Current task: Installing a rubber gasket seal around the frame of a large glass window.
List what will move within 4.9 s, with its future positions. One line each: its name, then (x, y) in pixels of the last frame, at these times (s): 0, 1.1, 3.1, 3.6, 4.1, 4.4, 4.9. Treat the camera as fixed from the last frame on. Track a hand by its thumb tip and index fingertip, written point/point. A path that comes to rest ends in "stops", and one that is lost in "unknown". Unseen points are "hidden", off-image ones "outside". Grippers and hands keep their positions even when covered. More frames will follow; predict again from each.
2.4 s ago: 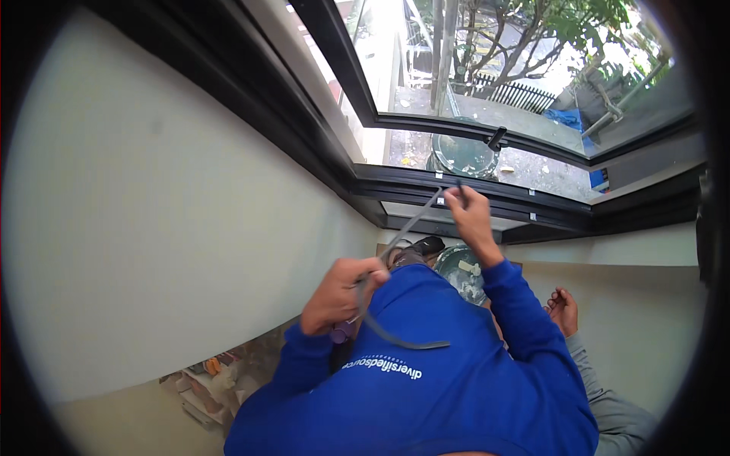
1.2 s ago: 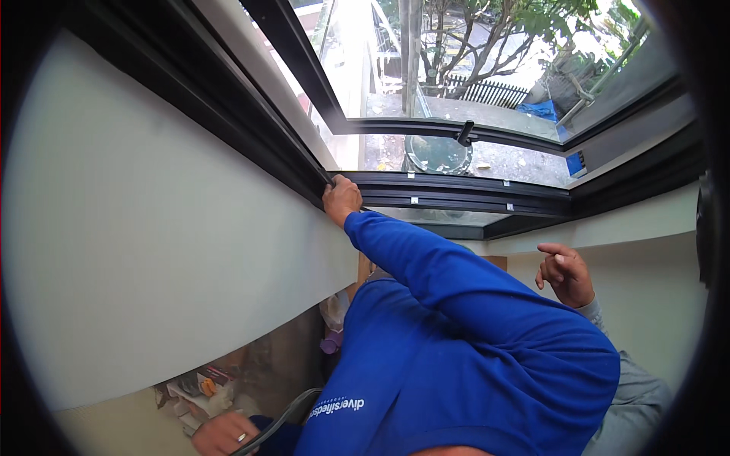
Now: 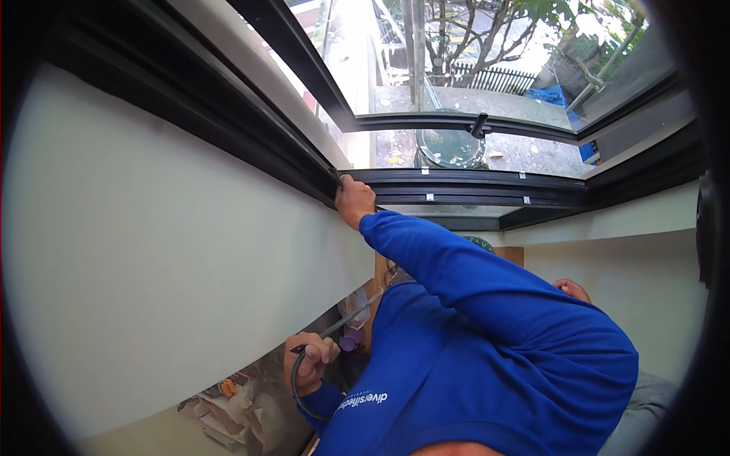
long dark grey rubber gasket: (319, 339) (333, 295) hidden hidden hidden hidden hidden
left hand: (305, 349)/(324, 358) (339, 276)/(349, 295) unknown

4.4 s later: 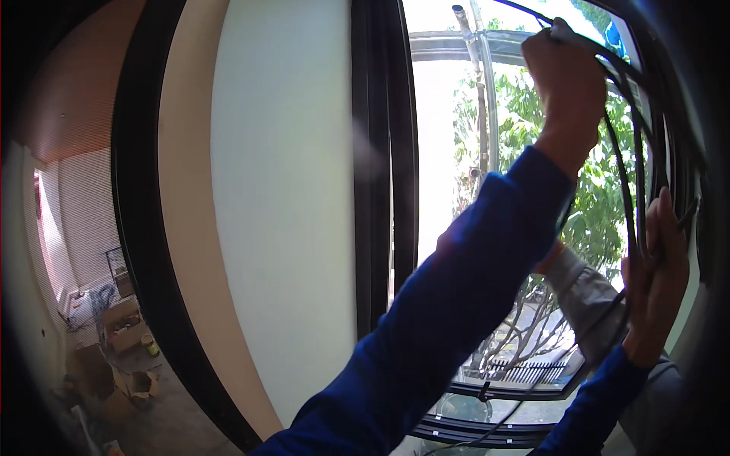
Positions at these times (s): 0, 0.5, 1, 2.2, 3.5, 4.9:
long dark grey rubber gasket: (622, 125) (623, 219) (612, 195) (505, 337) outside hidden
left hand: (530, 2)/(548, 23) outside/(556, 12) unknown
right hand: (663, 194)/(650, 166) (676, 162)/(645, 115) (664, 162)/(648, 152) (573, 346)/(548, 357) outside outside

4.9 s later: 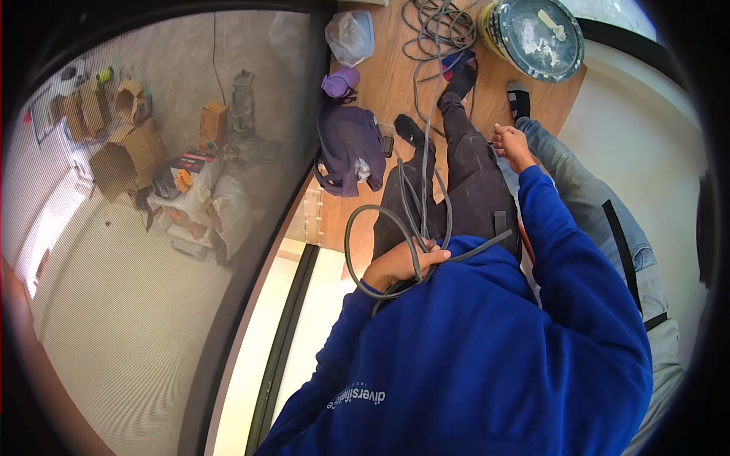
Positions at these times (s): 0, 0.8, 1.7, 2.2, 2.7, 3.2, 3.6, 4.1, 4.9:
long dark grey rubber gasket: (416, 234) (410, 260) (387, 292) (368, 317) (346, 346) (270, 387) (241, 384) (225, 387) (198, 364)
orange pole with padded purple ends: (526, 242) (526, 242) (516, 240) (438, 271) (338, 336) (310, 378) (279, 379) (209, 359) (222, 407)
left hand: (452, 249)/(429, 263) (439, 277)/(418, 288) (396, 309)/(393, 314) (385, 321)/(380, 327) (347, 349)/(357, 352) (258, 396)/(266, 403) (228, 383)/(232, 390) (213, 383)/(220, 391) (185, 367)/(189, 371)
right hand: (495, 122)/(496, 129) (478, 138)/(480, 143) (607, 163)/(597, 165) (560, 190)/(553, 185) (444, 274)/(431, 283) (397, 271)/(387, 276) (360, 249)/(367, 258) (264, 274)/(256, 265) (310, 279)/(308, 278)

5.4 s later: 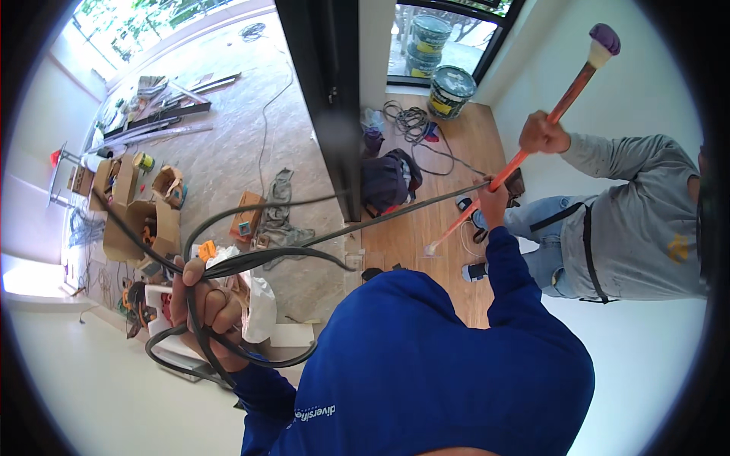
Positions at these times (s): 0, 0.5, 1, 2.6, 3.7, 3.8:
long dark grey rubber gasket: (222, 279) (274, 258) (255, 291) (194, 317) (182, 231) (117, 243)
orange pole with padded purple ends: (522, 154) (576, 146) outside stops
left hand: (172, 270)/(181, 278) (240, 233)/(258, 243) (207, 303)/(229, 323) (143, 299)/(147, 289) (83, 186)/(81, 197) (49, 219)/(52, 195)
right hand: (476, 181)/(483, 181) (474, 219)/(479, 217) (468, 224)/(468, 230) (434, 256)/(442, 262) (372, 251)/(359, 261) (358, 316)/(364, 313)

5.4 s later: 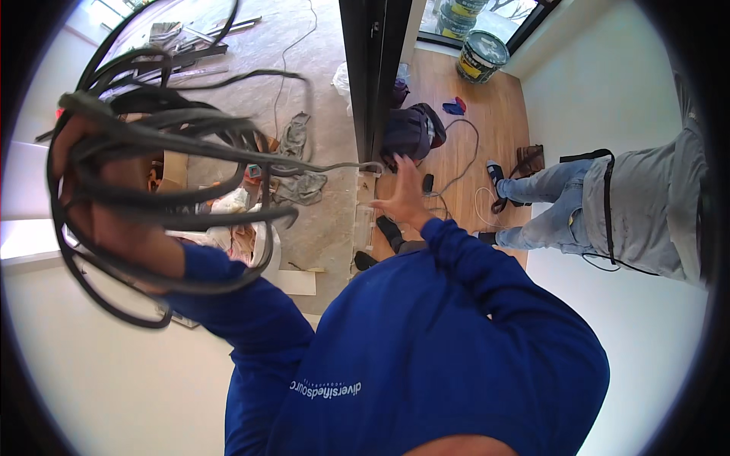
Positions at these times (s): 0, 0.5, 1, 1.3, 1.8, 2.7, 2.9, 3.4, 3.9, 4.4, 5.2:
long dark grey rubber gasket: (160, 154) (287, 250) (360, 246) (371, 241) (366, 241) (365, 236) (368, 234) (381, 260) (379, 262) (280, 245) (187, 117)
small black case: (428, 184) (428, 184) (428, 184) (414, 194) (408, 180) hidden hidden hidden hidden hidden hidden
left hand: (62, 139)/(54, 159) (234, 247)/(234, 240) (352, 253)/(361, 253) (362, 247)/(371, 248) (356, 245)/(365, 244) (357, 241)/(366, 240) (361, 238)/(369, 238) (364, 236)/(371, 237) (357, 242)/(362, 240) (243, 239)/(245, 231) (147, 114)/(152, 110)
right hand: (371, 203)/(385, 173) (428, 247)/(423, 241) (421, 209)/(426, 206) (423, 201)/(430, 205) (422, 177)/(424, 176) (390, 168)/(387, 161) (404, 180)/(400, 174) (431, 222)/(433, 207) (449, 231)/(456, 230) (388, 230)/(402, 230) (214, 78)/(224, 85)

